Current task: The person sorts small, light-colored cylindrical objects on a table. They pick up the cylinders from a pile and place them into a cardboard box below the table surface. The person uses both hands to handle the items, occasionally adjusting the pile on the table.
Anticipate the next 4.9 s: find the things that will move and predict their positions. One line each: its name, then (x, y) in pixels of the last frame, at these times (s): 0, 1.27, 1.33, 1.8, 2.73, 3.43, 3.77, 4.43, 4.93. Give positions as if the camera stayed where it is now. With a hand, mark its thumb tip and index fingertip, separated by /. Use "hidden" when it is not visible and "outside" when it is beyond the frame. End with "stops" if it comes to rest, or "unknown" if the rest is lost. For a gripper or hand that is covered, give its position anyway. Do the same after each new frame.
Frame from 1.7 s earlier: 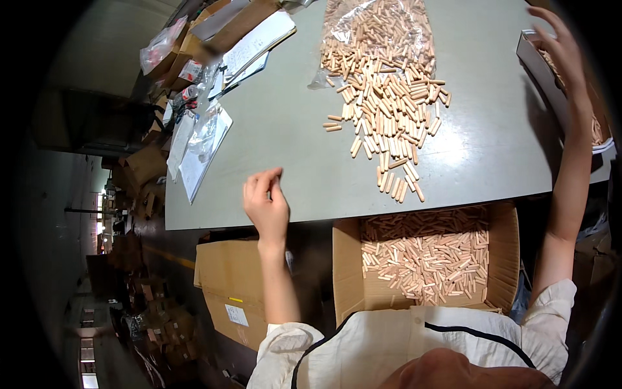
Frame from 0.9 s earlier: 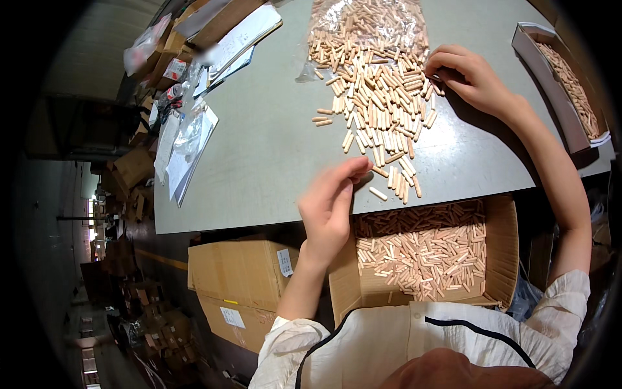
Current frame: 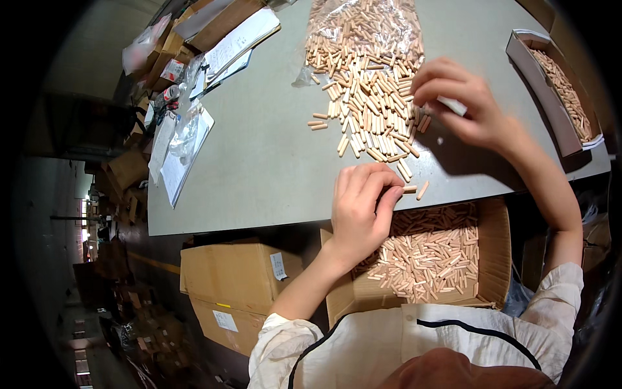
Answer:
clump of wooden dowels: (400, 191) (391, 203) (391, 208) hidden hidden hidden hidden hidden hidden
left hand: (397, 190)/(394, 184) (418, 243)/(438, 223) (414, 249)/(435, 232) (381, 161)/(357, 115) (400, 218)/(378, 154) (397, 199)/(342, 141) (381, 187)/(340, 142) (368, 179)/(329, 141) (349, 170)/(322, 140)
right hand: (435, 103)/(424, 100) (526, 36)/(530, 37) (520, 33)/(522, 30) (431, 94)/(420, 88) (406, 141)/(404, 133) (406, 144)/(408, 135) (413, 150)/(405, 138) (416, 138)/(417, 130) (412, 136)/(413, 134)

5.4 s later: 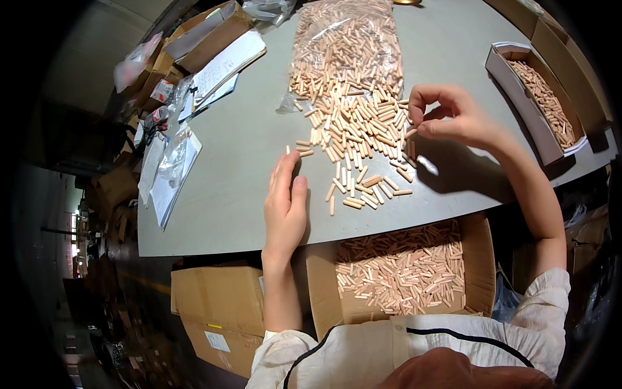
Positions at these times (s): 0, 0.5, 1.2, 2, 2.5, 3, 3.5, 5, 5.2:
left hand: (300, 179)/(295, 157) (315, 198)/(326, 179) (294, 188)/(301, 174) (294, 187)/(300, 173) (292, 187)/(301, 175) (293, 187)/(299, 174) (291, 187)/(297, 174) (306, 194)/(314, 180) (313, 199)/(322, 185)
right hand: (423, 133)/(424, 124) (430, 149)/(420, 144) (431, 160)/(418, 153) (432, 171)/(415, 160) (430, 181)/(405, 166) (434, 180)/(409, 168) (424, 181)/(413, 168) (422, 186)/(393, 178) (432, 204)/(408, 209)

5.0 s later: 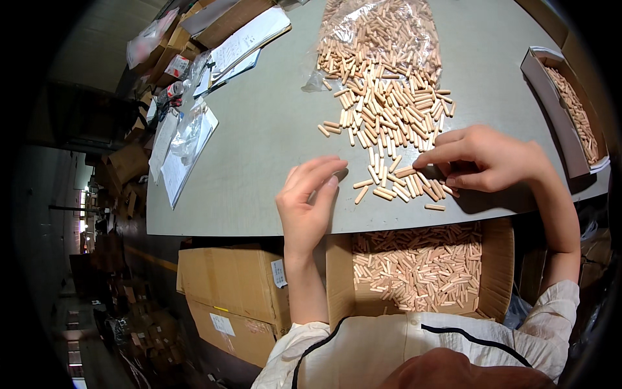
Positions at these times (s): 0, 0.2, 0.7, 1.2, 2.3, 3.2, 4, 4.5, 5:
pile of wooden dowels: (391, 122) (391, 122) (391, 122) (391, 122) (393, 112) (409, 130) (410, 134) (410, 141) (410, 143)
left hand: (332, 179)/(341, 165) (339, 185)/(350, 171) (362, 223)/(378, 218) (334, 181)/(338, 163) (367, 153)/(339, 104) (394, 223)/(389, 156) (407, 218)/(402, 152) (333, 158)/(341, 133) (376, 182)/(363, 134)
right hand: (455, 183)/(427, 171) (464, 203)/(439, 205) (440, 173)/(411, 166) (450, 174)/(433, 172) (454, 88)/(442, 80) (453, 91)/(441, 86) (457, 95)/(440, 80) (462, 92)/(441, 72) (462, 93)/(441, 72)

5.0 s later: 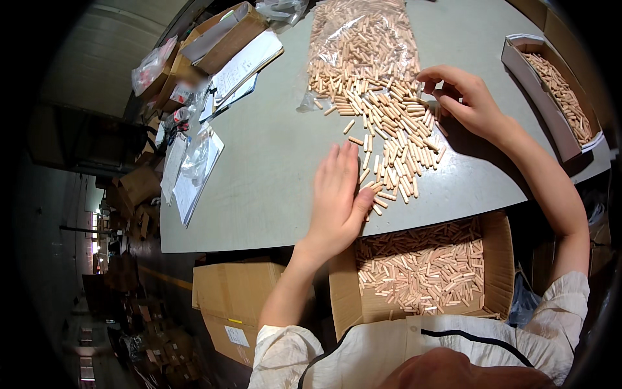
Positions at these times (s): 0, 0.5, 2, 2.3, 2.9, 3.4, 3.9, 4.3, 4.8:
pile of wooden dowels: (397, 151) (399, 150) (399, 150) (402, 150) (407, 143) (410, 147) (411, 149) (408, 129) (409, 131)
left hand: (369, 191)/(353, 147) (344, 182)/(351, 159) (337, 190)/(348, 174) (360, 203)/(377, 185) (405, 209)/(394, 147) (345, 173)/(353, 147) (374, 196)/(384, 161) (354, 202)/(395, 197) (427, 185)/(429, 133)
right hand: (444, 95)/(421, 79) (437, 114)/(419, 96) (479, 52)/(472, 45) (450, 94)/(442, 90) (443, 90)/(435, 82) (445, 91)/(431, 76) (445, 92)/(431, 78) (443, 88)/(434, 82) (440, 82)/(430, 71)

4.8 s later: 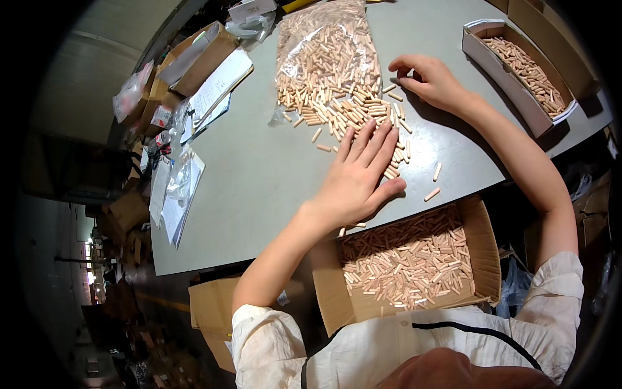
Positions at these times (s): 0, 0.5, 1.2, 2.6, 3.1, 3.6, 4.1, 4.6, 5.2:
pile of wooden dowels: (371, 131) (380, 163) (379, 167) (363, 113) (354, 134) (354, 147) (355, 150) (355, 150) (359, 155)
left hand: (398, 181)/(394, 130) (388, 243)/(389, 176) (349, 190)/(357, 155) (388, 132)/(379, 96) (387, 212)/(367, 155) (348, 206)/(317, 156) (308, 166)/(303, 140) (310, 167)/(315, 142) (323, 178)/(326, 144)
right hand: (403, 80)/(393, 70) (403, 81)/(394, 71) (404, 79)/(394, 70) (404, 76)/(394, 69) (402, 87)/(391, 83) (393, 94)/(385, 85) (392, 99)/(384, 83) (393, 96)/(384, 83) (392, 92)/(382, 81)

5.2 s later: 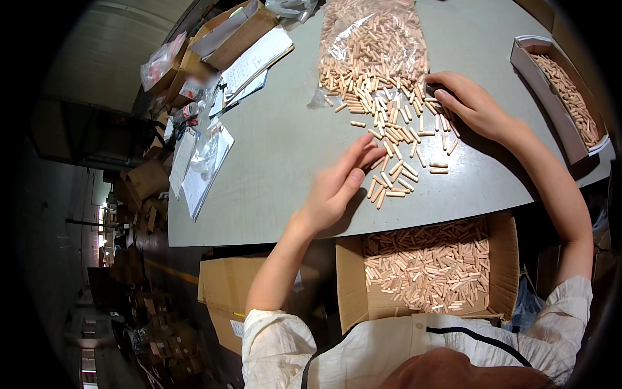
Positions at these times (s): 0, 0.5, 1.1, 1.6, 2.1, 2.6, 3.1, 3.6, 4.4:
pile of wooden dowels: (400, 151) (401, 150) (407, 151) (401, 156) (407, 163) stops
left hand: (362, 170)/(368, 135) (396, 190)/(381, 132) (404, 217)/(407, 152) (367, 119)/(339, 93) (383, 133)/(381, 99) (386, 139)/(398, 114) (332, 102)/(361, 96) (348, 108)/(370, 97) (333, 102)/(368, 97)
right hand: (439, 92)/(429, 79) (439, 87)/(429, 75) (437, 89)/(428, 83) (428, 176)/(401, 121) (433, 98)/(421, 97) (435, 90)/(419, 122) (442, 73)/(430, 95) (443, 75)/(427, 85) (440, 83)/(423, 93)

